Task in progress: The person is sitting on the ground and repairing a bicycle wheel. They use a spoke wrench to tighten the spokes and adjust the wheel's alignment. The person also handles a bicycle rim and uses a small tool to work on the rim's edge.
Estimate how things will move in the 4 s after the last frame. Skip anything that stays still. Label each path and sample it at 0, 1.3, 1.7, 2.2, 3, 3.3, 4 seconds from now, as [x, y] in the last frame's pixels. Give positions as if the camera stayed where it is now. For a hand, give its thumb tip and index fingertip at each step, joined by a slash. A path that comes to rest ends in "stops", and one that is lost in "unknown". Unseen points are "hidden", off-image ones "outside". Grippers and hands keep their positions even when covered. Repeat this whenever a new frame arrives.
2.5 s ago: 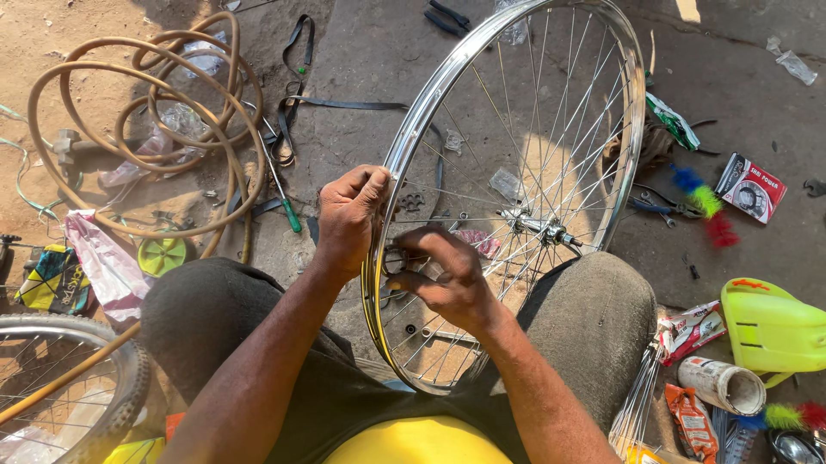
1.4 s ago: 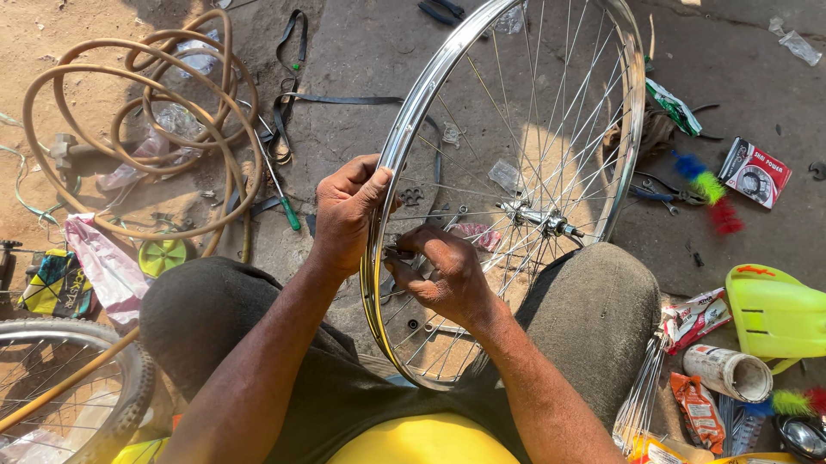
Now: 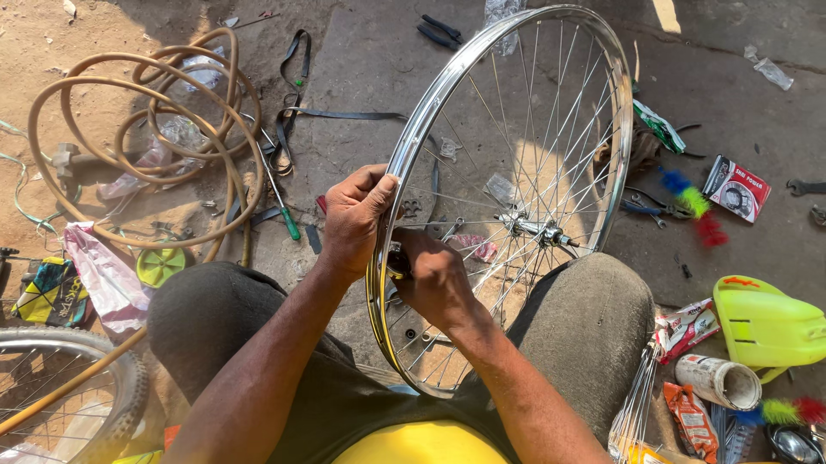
small round metal spoke wrench: [398, 262] [402, 278] [406, 291] [405, 260] [399, 275] [399, 274] [399, 260]
left hand: [389, 178]/[400, 170] [389, 172]/[401, 166] [412, 174]/[400, 177] [405, 178]/[407, 197] [401, 181]/[411, 178] stops
right hand: [415, 263]/[405, 260] [415, 294]/[404, 273] [404, 307]/[405, 290] [405, 272]/[403, 254] [406, 277]/[394, 261] [418, 273]/[420, 285] [406, 291]/[412, 270]

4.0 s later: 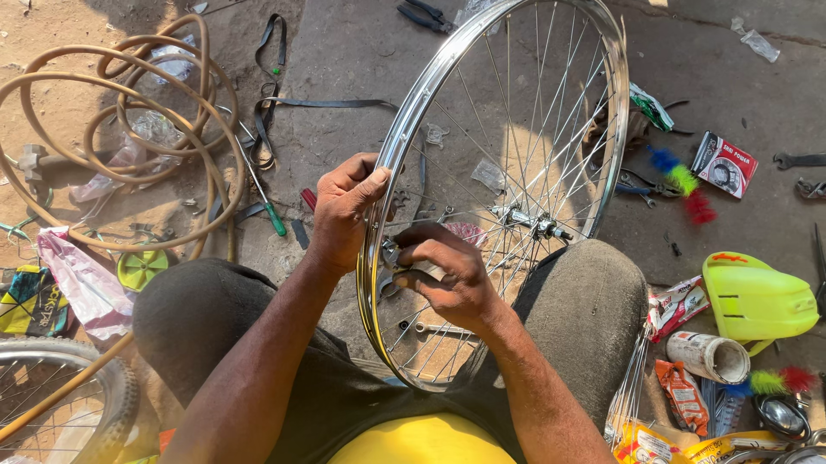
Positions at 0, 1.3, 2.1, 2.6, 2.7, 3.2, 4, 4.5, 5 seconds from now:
left hand: [384, 174]/[396, 171] [403, 189]/[392, 165] stops
right hand: [399, 286]/[405, 265] [400, 248]/[391, 235] [398, 273]/[401, 255] [384, 269]/[388, 232] [382, 246]/[377, 239] [378, 257]/[376, 246] [382, 245]/[381, 240] [382, 274]/[380, 239] [382, 280]/[384, 240]

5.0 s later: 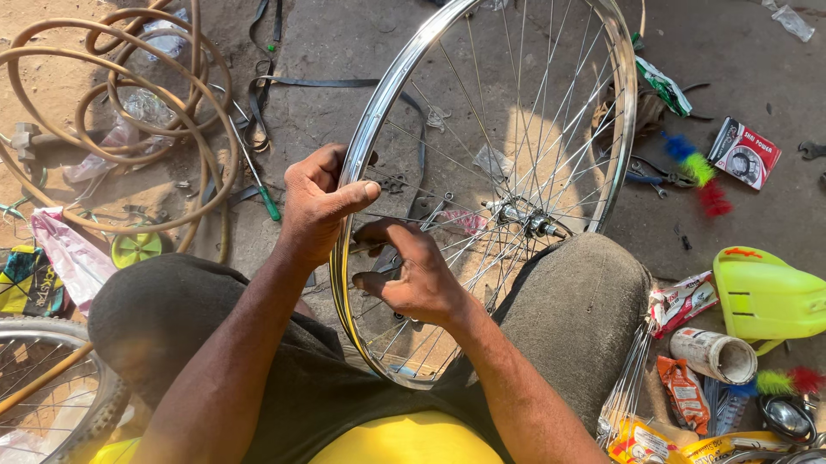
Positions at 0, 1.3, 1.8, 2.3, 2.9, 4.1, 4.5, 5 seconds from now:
chrome spoked bicycle wheel without tire: [485, 183] [480, 191] [472, 197] [474, 201] [464, 208] [474, 197] [471, 197] [466, 192]
small round metal spoke wrench: [366, 247] [374, 246] [364, 249] [366, 250] [356, 262] [372, 264] [369, 263] [361, 271]
left hand: [376, 187]/[367, 168] [378, 193]/[372, 176] [377, 194]/[372, 175] [378, 194]/[376, 174] [379, 163]/[361, 165] [355, 163]/[359, 190] [344, 161]/[359, 181] [347, 164]/[359, 173]
right hand: [359, 284]/[362, 242] [379, 255]/[372, 237] [368, 268]/[358, 251] [365, 277]/[366, 236] [348, 288]/[350, 268] [367, 261]/[367, 255] [376, 261]/[373, 253] [382, 281]/[382, 279]

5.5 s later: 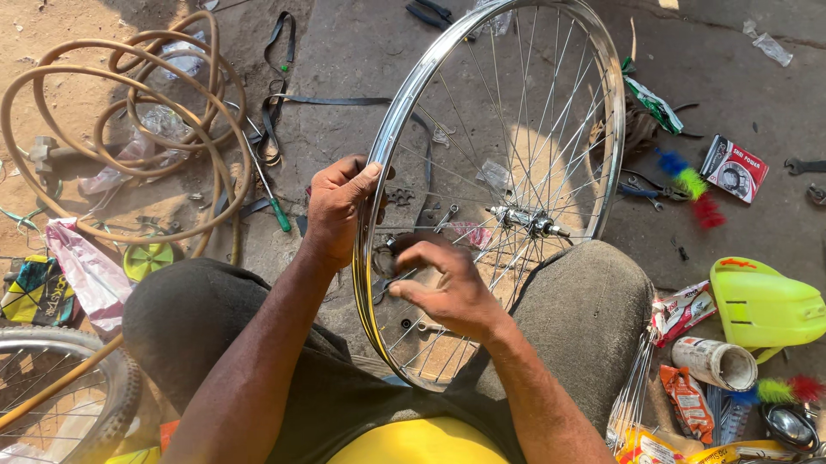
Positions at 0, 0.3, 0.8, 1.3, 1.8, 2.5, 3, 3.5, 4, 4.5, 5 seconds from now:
chrome spoked bicycle wheel without tire: [490, 191] [491, 186] [489, 188] [487, 189] [488, 194] [490, 192] [501, 180] stops
small round metal spoke wrench: [386, 254] [384, 263] [383, 263] [383, 266] [389, 227] [382, 239] [379, 248] [386, 245] [382, 257] stops
left hand: [374, 164]/[384, 178] [373, 163]/[382, 176] [375, 163]/[387, 174] [374, 164]/[384, 176] [371, 164]/[386, 170] [368, 152]/[382, 164] [372, 161]/[382, 167] [378, 160]/[387, 164] stops
right hand: [385, 287]/[388, 270] [395, 272]/[377, 246] [397, 266]/[389, 249] [395, 290]/[383, 262] [398, 241]/[393, 227] [370, 249]/[379, 226] [389, 259]/[369, 235] [380, 262]/[380, 231] [389, 262]/[373, 242] [377, 256]/[372, 242] [381, 256]/[376, 241]

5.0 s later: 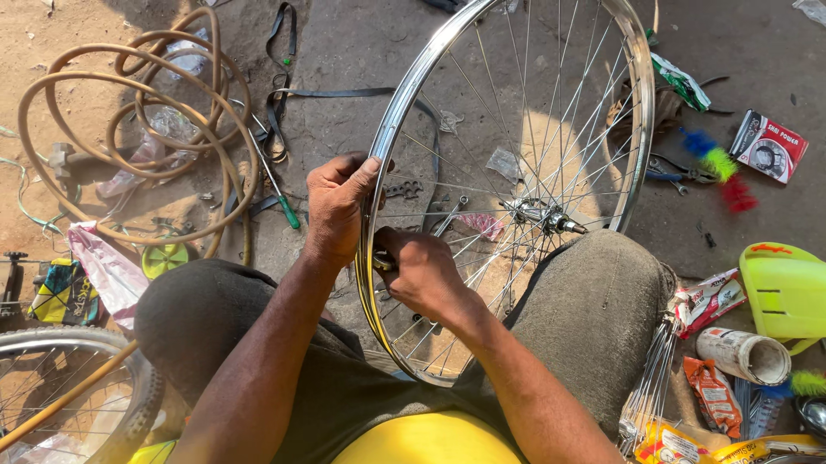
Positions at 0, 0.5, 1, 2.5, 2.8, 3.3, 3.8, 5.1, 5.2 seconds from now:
small round metal spoke wrench: [383, 262] [401, 239] [391, 252] stops
left hand: [377, 160]/[389, 163] [378, 161]/[387, 166] [381, 161]/[389, 167] [397, 190]/[390, 183] [380, 163]/[393, 179] [381, 162]/[395, 176] stops
right hand: [383, 258]/[377, 243] [402, 260]/[405, 243] [387, 264]/[396, 246] [382, 258]/[379, 239] [389, 271]/[396, 238] [388, 261]/[399, 232] [397, 246]/[391, 235] [397, 247]/[388, 234] [387, 263]/[383, 242]

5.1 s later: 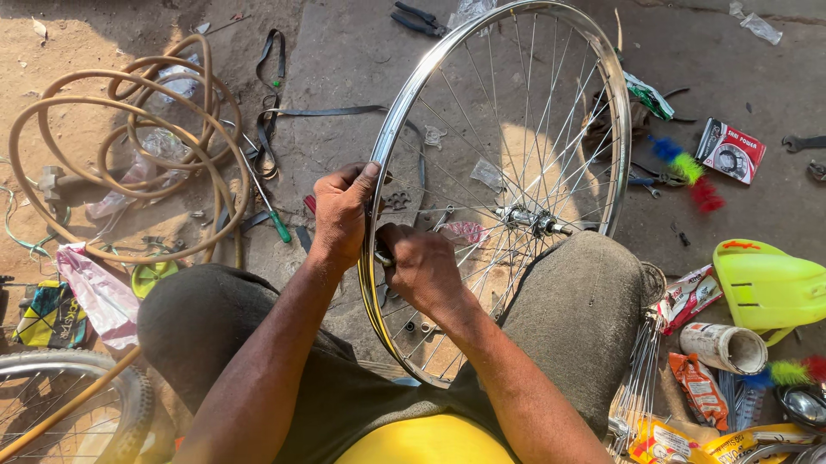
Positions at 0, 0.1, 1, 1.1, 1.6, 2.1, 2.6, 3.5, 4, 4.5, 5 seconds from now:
small round metal spoke wrench: [385, 256] [387, 254] [393, 254] [383, 258] [384, 253] [386, 246] [385, 254] [399, 248] [391, 213] [394, 226] [399, 243]
right hand: [393, 249]/[384, 237] [384, 265]/[380, 245] [392, 260]/[394, 233] [399, 261]/[391, 247] [388, 248]/[386, 237] [384, 279]/[389, 255] [394, 256]/[384, 247] [398, 278]/[394, 239] [391, 219]/[385, 203] [387, 219]/[390, 211] [384, 260]/[395, 223]

